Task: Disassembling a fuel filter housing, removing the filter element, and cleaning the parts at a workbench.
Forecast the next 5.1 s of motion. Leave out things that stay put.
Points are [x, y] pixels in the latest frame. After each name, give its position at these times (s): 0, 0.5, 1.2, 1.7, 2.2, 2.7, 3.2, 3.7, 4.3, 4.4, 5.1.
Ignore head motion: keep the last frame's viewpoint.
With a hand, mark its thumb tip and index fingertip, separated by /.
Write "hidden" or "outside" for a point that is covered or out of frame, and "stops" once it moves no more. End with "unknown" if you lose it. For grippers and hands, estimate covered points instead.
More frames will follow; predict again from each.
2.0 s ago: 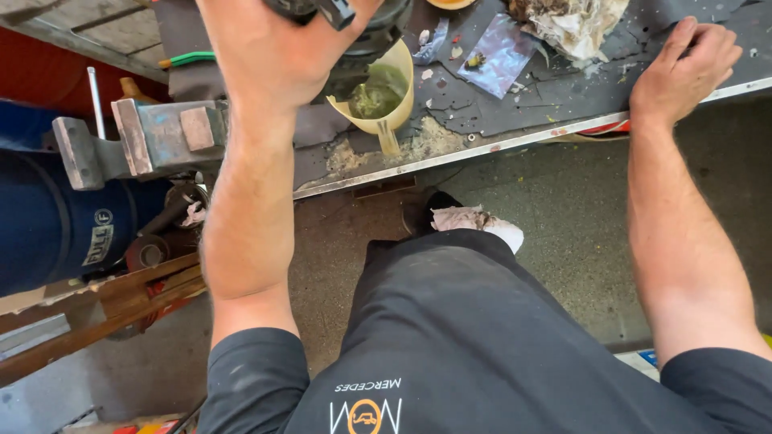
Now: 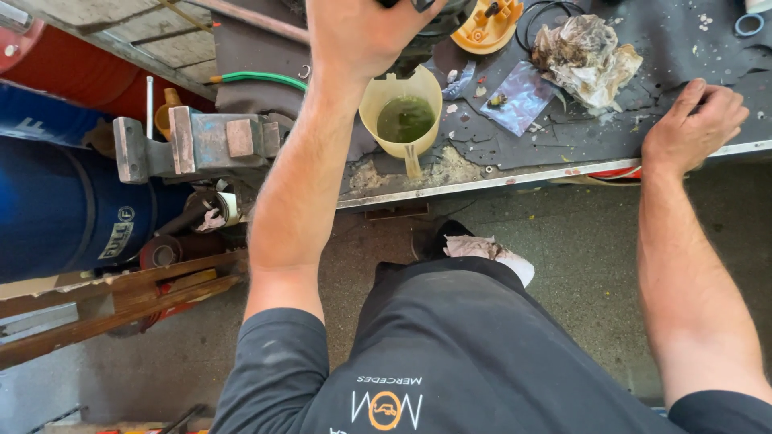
black fuel filter housing bowl: [416, 36] [405, 45] [385, 60] [348, 83] [324, 95] [257, 78] [151, 88] [103, 112] [60, 135] [59, 139] [62, 152]
grey filter housing cap with hose ports: hidden hidden [352, 8] [284, 20] [243, 42] [185, 2] [80, 13] [48, 48] [5, 71] outside [2, 80]
small brass drain plug: [496, 101] [496, 101] [496, 101] [496, 101] [482, 87] [294, 101] [242, 103] [226, 99] [232, 131] [233, 130] [223, 140]
right hand: [699, 81]/[694, 99] [704, 85]/[697, 102] [707, 87]/[700, 103] [507, 116]/[507, 96] [484, 93]/[477, 78] [297, 111]/[295, 100] [238, 108]/[237, 100] [214, 95]/[236, 117] [216, 115]/[251, 163] [215, 106]/[246, 169] [221, 129]/[228, 165]

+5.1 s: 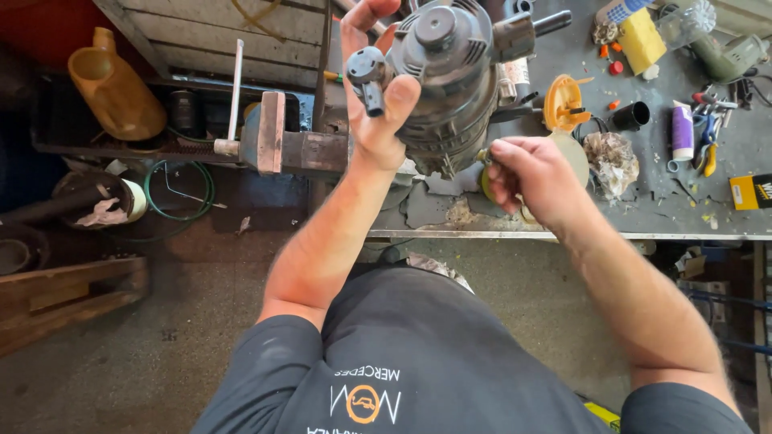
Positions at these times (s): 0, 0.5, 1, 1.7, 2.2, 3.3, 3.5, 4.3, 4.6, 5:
black fuel filter housing bowl: [449, 135] [447, 130] [443, 132] [444, 153] [445, 185] [440, 266] [343, 232] [331, 61] [321, 56] [336, 126]
grey filter housing cap with hose ports: [442, 41] [430, 28] [427, 30] [432, 51] [437, 131] [399, 289] [247, 236] [321, 12] [317, 4] [342, 77]
small brass drain plug: [484, 154] [491, 150] [481, 150] [474, 178] hidden hidden [394, 230] hidden hidden hidden
left hand: [402, 85]/[391, 6] [396, 77]/[390, 2] [395, 86]/outside [396, 89]/[390, 5] [418, 197]/[369, 50] [374, 310]/[346, 244] [263, 179]/[327, 142] [310, 55]/outside [316, 52]/outside [320, 97]/[304, 9]
right hand: [495, 145]/[502, 181] [505, 144]/[504, 154] [489, 147]/[500, 156] [470, 190]/[478, 163] [458, 181]/[456, 183] [433, 250]/[427, 257] [439, 284]/[435, 287] [409, 281]/[414, 276] [411, 194]/[405, 191] [346, 163]/[326, 50]

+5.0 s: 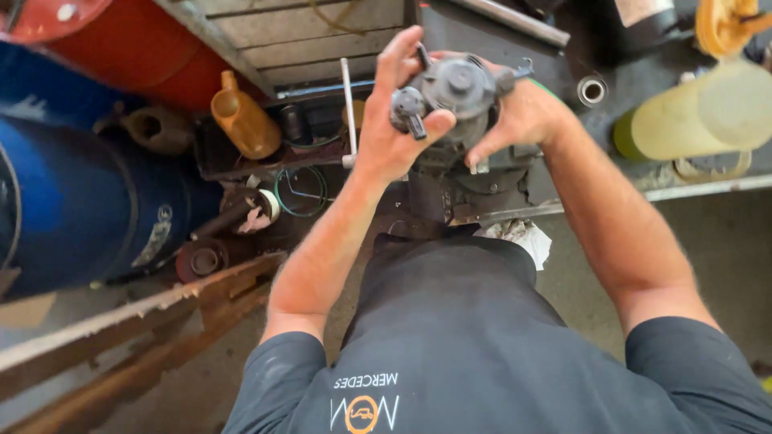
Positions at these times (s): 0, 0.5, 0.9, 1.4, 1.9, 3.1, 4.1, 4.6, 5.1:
grey filter housing cap with hose ports: [458, 87] [456, 103] [452, 101] [450, 114] [452, 113] [455, 112] [451, 117] stops
left hand: [448, 119]/[417, 33] [472, 169]/[411, 79] [433, 185]/[425, 49] [453, 176]/[429, 79] [458, 178]/[432, 80] [464, 171]/[429, 80] [460, 176]/[426, 80] stops
right hand: [470, 167]/[435, 59] [457, 178]/[419, 65] [435, 182]/[451, 85] [439, 190]/[440, 91] [432, 190]/[449, 88] [459, 191]/[440, 81] [454, 186]/[438, 69] [453, 183]/[443, 51] [449, 191]/[439, 75]

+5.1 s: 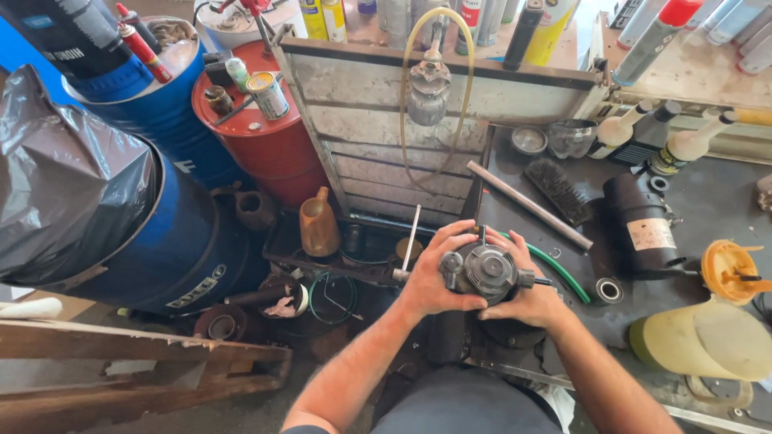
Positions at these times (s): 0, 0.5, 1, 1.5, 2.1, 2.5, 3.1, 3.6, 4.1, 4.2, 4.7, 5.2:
black fuel filter housing bowl: [485, 287] [481, 289] [478, 290] [480, 285] [479, 287] [480, 286] [491, 250] [500, 261] [502, 257] [498, 254] stops
grey filter housing cap with hose ports: [491, 269] [489, 268] [484, 271] [486, 265] [485, 267] [485, 267] [499, 226] [518, 225] [522, 219] stops
left hand: [487, 309]/[477, 238] [483, 316]/[474, 241] [484, 317]/[472, 239] [482, 316]/[471, 239] [482, 312]/[470, 237] [483, 309]/[471, 238] [491, 266]/[481, 190] [503, 272]/[491, 204] [494, 267]/[486, 209] [492, 265]/[486, 212] [489, 268]/[483, 221] [490, 263]/[481, 223]
right hand: [474, 325]/[487, 238] [461, 322]/[493, 251] [475, 324]/[489, 240] [467, 319]/[497, 248] [453, 311]/[497, 243] [457, 317]/[493, 247] [462, 272]/[500, 200] [488, 279]/[514, 221] [502, 268]/[520, 222] [500, 268]/[520, 222] [497, 269]/[517, 225] [500, 262]/[525, 227]

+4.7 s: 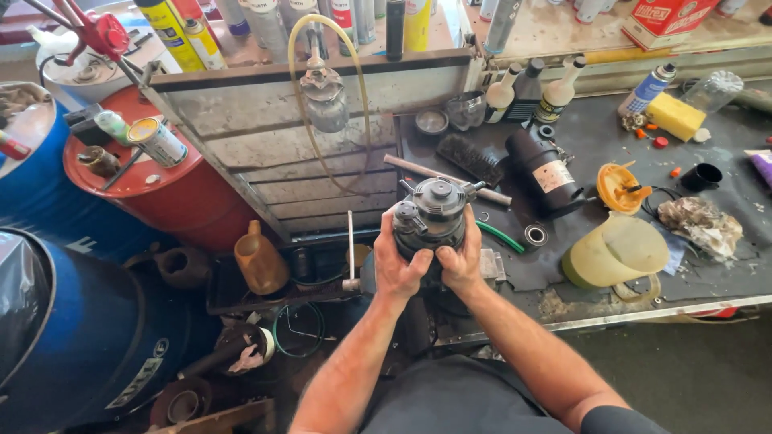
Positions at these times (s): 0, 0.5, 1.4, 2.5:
black fuel filter housing bowl: [432, 236] [430, 238] [438, 252] [431, 259]
grey filter housing cap with hose ports: [439, 198] [442, 193] [461, 196] [448, 169]
left hand: [430, 251]/[411, 208] [428, 245]/[411, 211] [450, 281]/[412, 203] [440, 282]/[406, 216]
right hand: [437, 249]/[443, 203] [439, 241]/[452, 203] [456, 252]/[471, 197] [470, 213]/[458, 182]

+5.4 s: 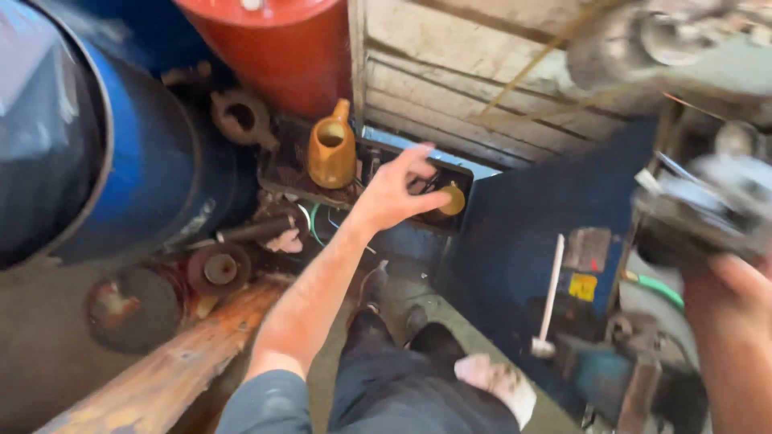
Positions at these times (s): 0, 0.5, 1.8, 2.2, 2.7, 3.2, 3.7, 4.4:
grey filter housing cap with hose ports: [724, 187] [547, 161] hidden [289, 144] [268, 165] [258, 223] [220, 265] [215, 250]
dirty cylindrical filter element: [694, 239] [601, 191] [485, 125] [421, 113] [381, 125] [95, 139] outside hidden
left hand: [448, 205]/[432, 154] [594, 221]/[544, 116] unknown
right hand: [691, 256]/[736, 175] [546, 219]/[605, 139] [491, 159]/[496, 104] [405, 118]/[413, 100] [370, 138]/[384, 117] [100, 163]/[87, 119] outside unknown

